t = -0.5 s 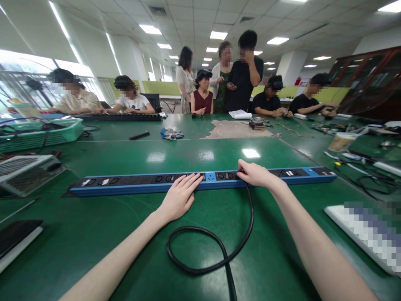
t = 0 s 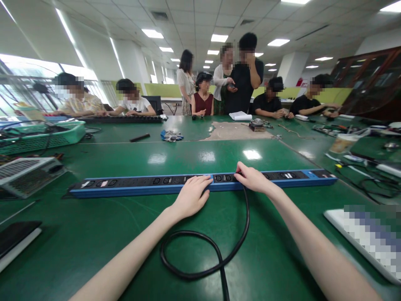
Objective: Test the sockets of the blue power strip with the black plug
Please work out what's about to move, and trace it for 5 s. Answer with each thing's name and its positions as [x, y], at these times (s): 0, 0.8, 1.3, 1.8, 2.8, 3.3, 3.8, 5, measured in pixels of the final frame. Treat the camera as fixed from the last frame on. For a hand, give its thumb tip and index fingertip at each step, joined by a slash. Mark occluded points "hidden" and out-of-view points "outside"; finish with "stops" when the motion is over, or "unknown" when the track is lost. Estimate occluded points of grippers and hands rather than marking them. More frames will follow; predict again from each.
black plug with power cord: [240, 175] [241, 175] [249, 158] [261, 168] [260, 173] [259, 170] [257, 172] [257, 172]
left hand: [208, 190]/[215, 180] [227, 193]/[234, 177] [227, 193]/[234, 177] [226, 194]/[234, 177] [221, 192]/[233, 177] stops
right hand: [237, 175]/[239, 173] [238, 175]/[240, 172] [250, 157]/[249, 155] [257, 165]/[256, 166] [257, 169]/[265, 172] [255, 166]/[262, 172] [252, 168]/[257, 174] [252, 167]/[258, 174]

